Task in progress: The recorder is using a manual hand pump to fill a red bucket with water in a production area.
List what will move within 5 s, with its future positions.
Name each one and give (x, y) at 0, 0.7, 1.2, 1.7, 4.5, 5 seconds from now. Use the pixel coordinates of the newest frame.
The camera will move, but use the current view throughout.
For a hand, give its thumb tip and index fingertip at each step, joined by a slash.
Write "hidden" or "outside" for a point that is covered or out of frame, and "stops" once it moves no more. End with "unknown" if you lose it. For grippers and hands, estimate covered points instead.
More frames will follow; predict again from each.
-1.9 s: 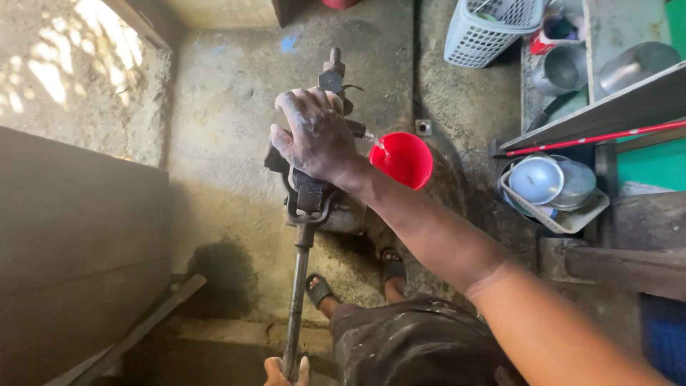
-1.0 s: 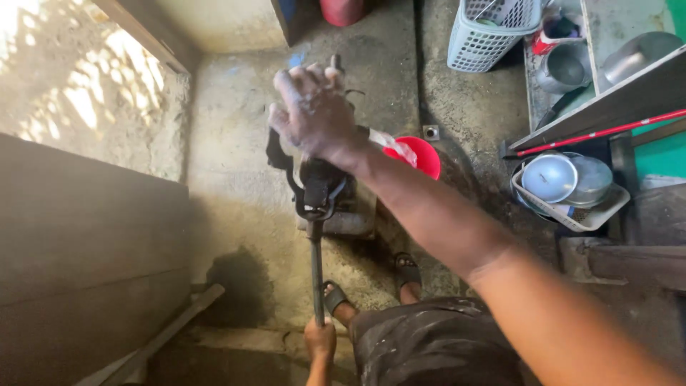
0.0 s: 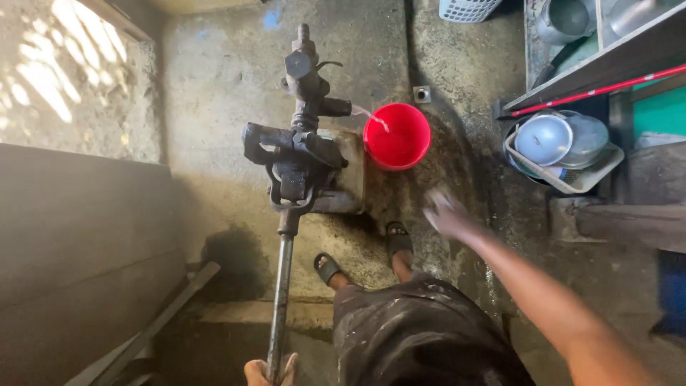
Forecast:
metal pump handle: (281, 295) (285, 263) (290, 270) (249, 314) (285, 276) (286, 243)
left hand: (290, 359)/(269, 370) (296, 290)/(291, 292) (311, 307)/(310, 319) outside (289, 325)/(286, 328) (296, 257)/(295, 258)
right hand: (424, 210)/(429, 190) (520, 337)/(519, 346) (515, 329)/(510, 330) (516, 244)/(514, 239) (507, 298)/(509, 295) (531, 319)/(535, 315)

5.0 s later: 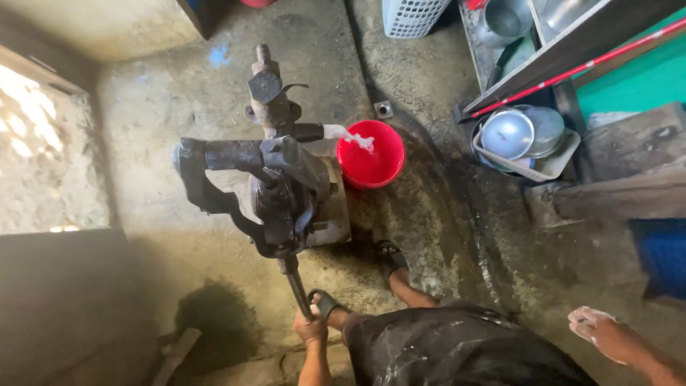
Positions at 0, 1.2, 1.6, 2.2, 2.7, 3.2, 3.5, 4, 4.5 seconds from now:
metal pump handle: (298, 289) outside (317, 375) (300, 297) (310, 301) (305, 344) outside (322, 346) (305, 302)
left hand: (312, 304)/(311, 304) outside outside (306, 314)/(304, 321) (333, 330)/(332, 336) unknown
right hand: (569, 323)/(569, 317) (513, 306)/(512, 304) (525, 305)/(523, 304) (575, 325)/(574, 320) (548, 314)/(546, 310) (501, 300)/(499, 296) (509, 293)/(506, 293) (529, 294)/(526, 292) (592, 319)/(589, 315)

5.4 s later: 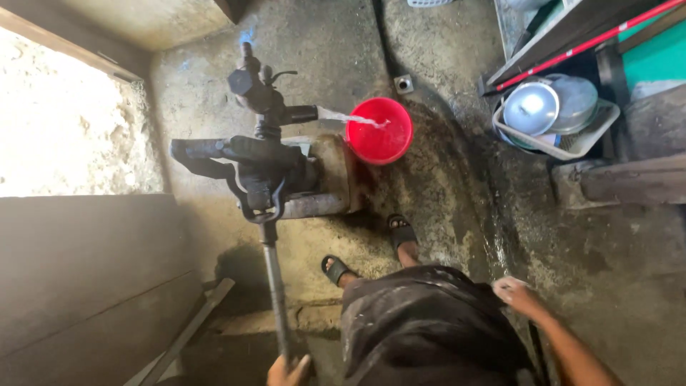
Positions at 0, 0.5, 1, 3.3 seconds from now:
metal pump handle: (277, 295) (284, 298) (290, 301) (298, 297)
right hand: (494, 288)/(494, 286) (491, 289)/(491, 288) (508, 293)/(509, 294) (514, 283)/(514, 284)

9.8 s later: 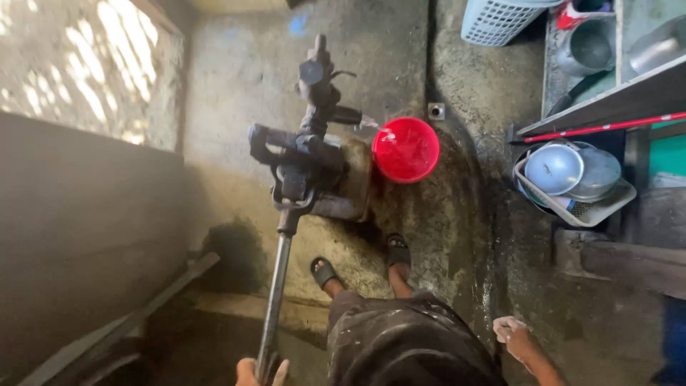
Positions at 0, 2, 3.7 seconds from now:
metal pump handle: (274, 298) (290, 310) (303, 294)
left hand: (284, 363)/(263, 362) (301, 364)/(283, 372) (315, 349)/(303, 350)
right hand: (498, 326)/(497, 328) (517, 333)/(516, 332) (532, 336)/(532, 337)

